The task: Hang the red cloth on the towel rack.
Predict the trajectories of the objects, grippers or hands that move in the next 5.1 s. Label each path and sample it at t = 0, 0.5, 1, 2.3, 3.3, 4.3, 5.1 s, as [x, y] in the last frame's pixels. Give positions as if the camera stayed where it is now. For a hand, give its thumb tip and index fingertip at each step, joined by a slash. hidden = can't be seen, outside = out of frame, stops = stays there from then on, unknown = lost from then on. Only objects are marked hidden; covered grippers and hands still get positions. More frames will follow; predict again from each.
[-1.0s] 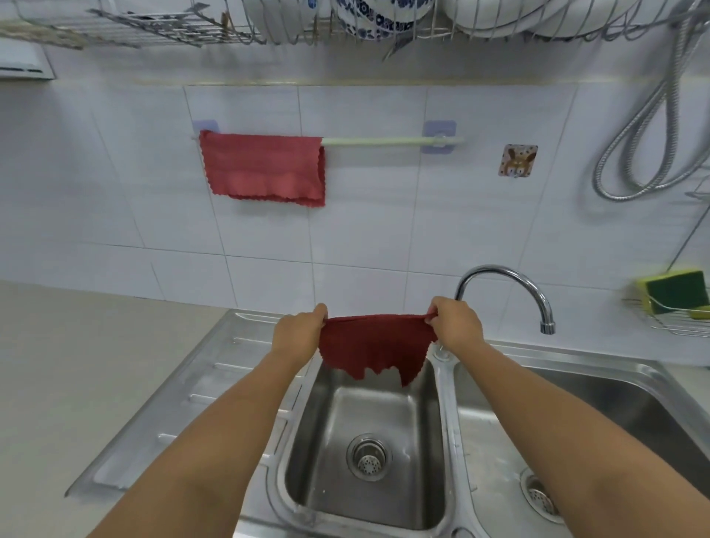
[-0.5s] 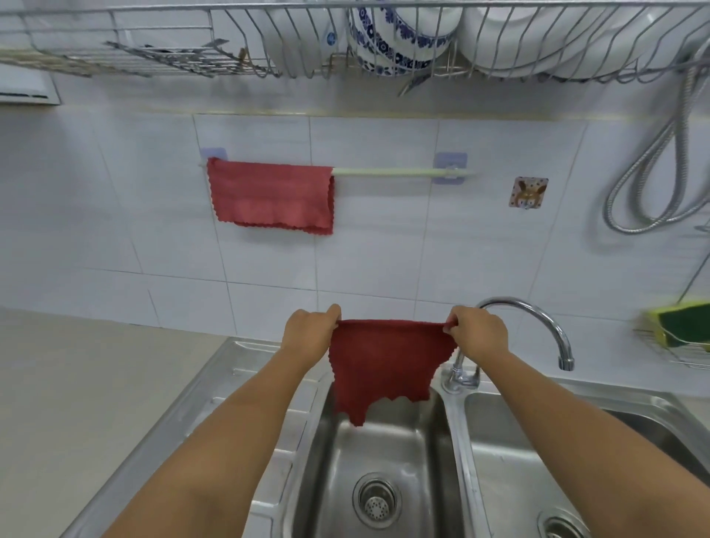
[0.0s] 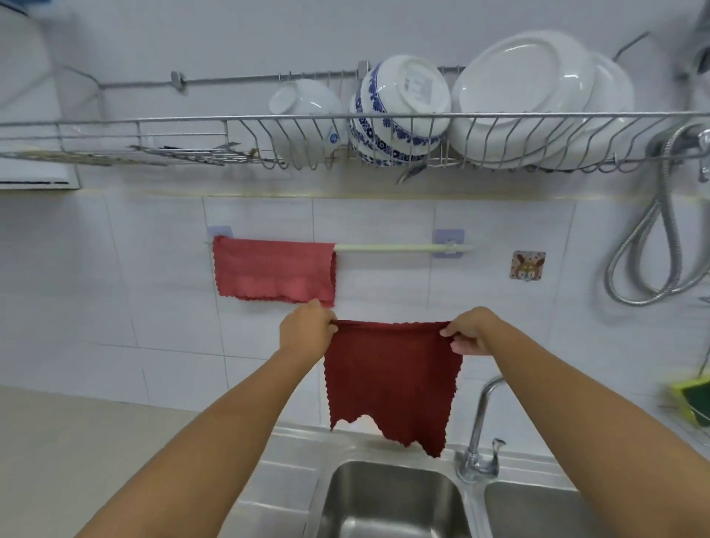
dark red cloth: [392, 377] [385, 279] [385, 287] [385, 282] [377, 276] stops
left hand: [331, 321]/[334, 319] [341, 223]/[333, 222] [344, 234]/[335, 239] [345, 242]/[334, 238] [326, 244]/[326, 240] [351, 253]/[340, 230] [347, 249]/[338, 231]
right hand: [443, 340]/[453, 336] [443, 224]/[441, 220] [429, 236]/[434, 243] [419, 239]/[433, 245] [434, 242]/[430, 245] [407, 253]/[422, 251] [408, 247]/[423, 242]

